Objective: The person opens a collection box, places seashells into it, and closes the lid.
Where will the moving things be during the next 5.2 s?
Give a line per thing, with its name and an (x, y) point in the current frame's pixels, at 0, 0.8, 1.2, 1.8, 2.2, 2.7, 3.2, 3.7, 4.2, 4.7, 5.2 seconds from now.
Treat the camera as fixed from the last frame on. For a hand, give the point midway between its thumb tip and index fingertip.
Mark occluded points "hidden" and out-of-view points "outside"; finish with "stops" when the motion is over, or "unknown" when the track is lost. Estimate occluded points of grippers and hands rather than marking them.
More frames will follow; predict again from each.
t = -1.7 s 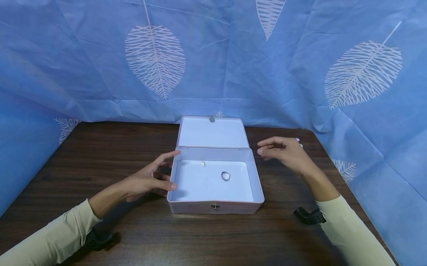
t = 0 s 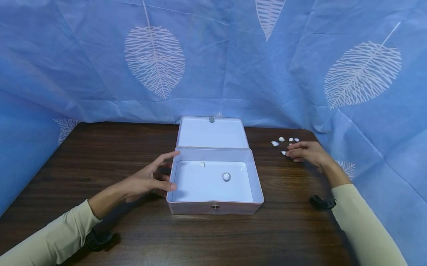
small white seashell: (284, 153) (285, 153) (284, 152) (283, 151) (277, 150) (267, 148) (260, 149) (256, 149) (254, 145) (250, 142) (241, 144)
right hand: (291, 149) (289, 153) (289, 153) (287, 152) (282, 150) (271, 148) (265, 149) (260, 150) (259, 146) (254, 143) (246, 146)

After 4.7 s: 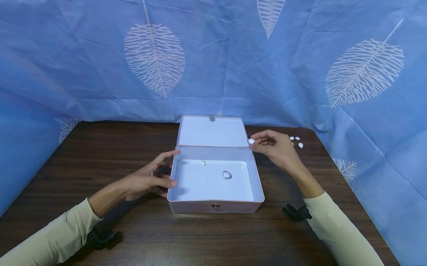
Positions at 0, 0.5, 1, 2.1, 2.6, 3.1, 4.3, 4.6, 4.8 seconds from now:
small white seashell: (251, 141) (241, 143) (228, 149) (214, 176) stops
right hand: (255, 142) (246, 145) (232, 151) (236, 154) (250, 151) (261, 149) (294, 140) (300, 140) (305, 142)

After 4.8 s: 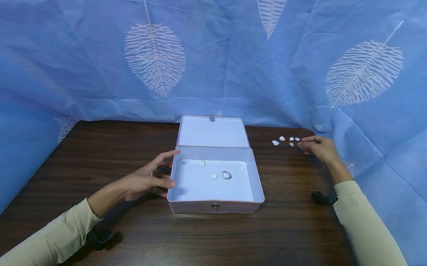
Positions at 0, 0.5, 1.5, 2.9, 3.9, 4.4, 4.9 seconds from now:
small white seashell: (300, 146) (301, 146) (300, 146) (274, 146) (252, 144) (239, 147) (229, 151)
right hand: (304, 142) (306, 146) (305, 147) (278, 147) (256, 146) (243, 150) (234, 154)

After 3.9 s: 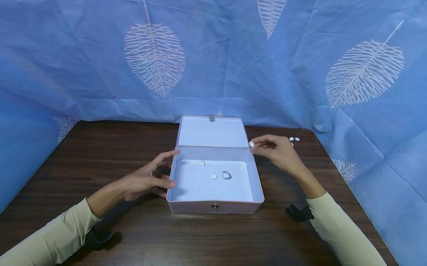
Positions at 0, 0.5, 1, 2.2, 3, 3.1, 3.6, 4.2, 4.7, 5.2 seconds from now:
small white seashell: (252, 144) (238, 147) (229, 151) (213, 169) stops
right hand: (256, 146) (243, 150) (234, 154) (252, 151) (276, 142) (278, 141) (284, 138) (282, 141) stops

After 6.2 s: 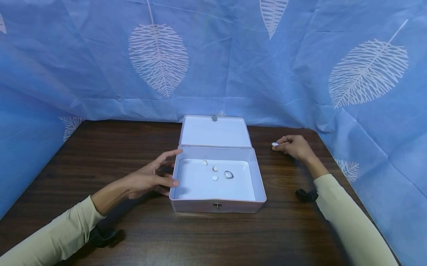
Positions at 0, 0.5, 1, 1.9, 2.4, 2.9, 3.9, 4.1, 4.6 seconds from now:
larger white seashell: (275, 144) (270, 146) (263, 146) (249, 143) (234, 151) (212, 174) stops
right hand: (280, 145) (275, 147) (267, 147) (252, 145) (238, 154) (235, 157) (262, 148) (270, 146) (288, 142)

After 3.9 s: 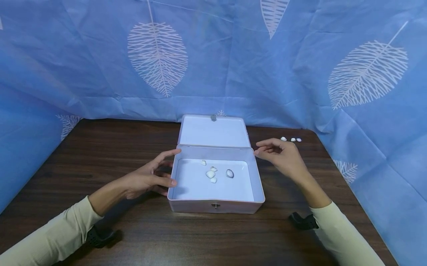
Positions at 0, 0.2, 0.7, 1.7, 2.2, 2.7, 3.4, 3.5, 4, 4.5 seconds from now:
tiny cream seashell: (293, 145) (293, 145) (293, 145) (293, 145) (293, 146) (291, 146) (282, 146) (280, 146) (268, 147) (256, 147)
right hand: (261, 149) (269, 147) (287, 142) (299, 144) (298, 146) (296, 146) (286, 147) (284, 147) (273, 148) (261, 148)

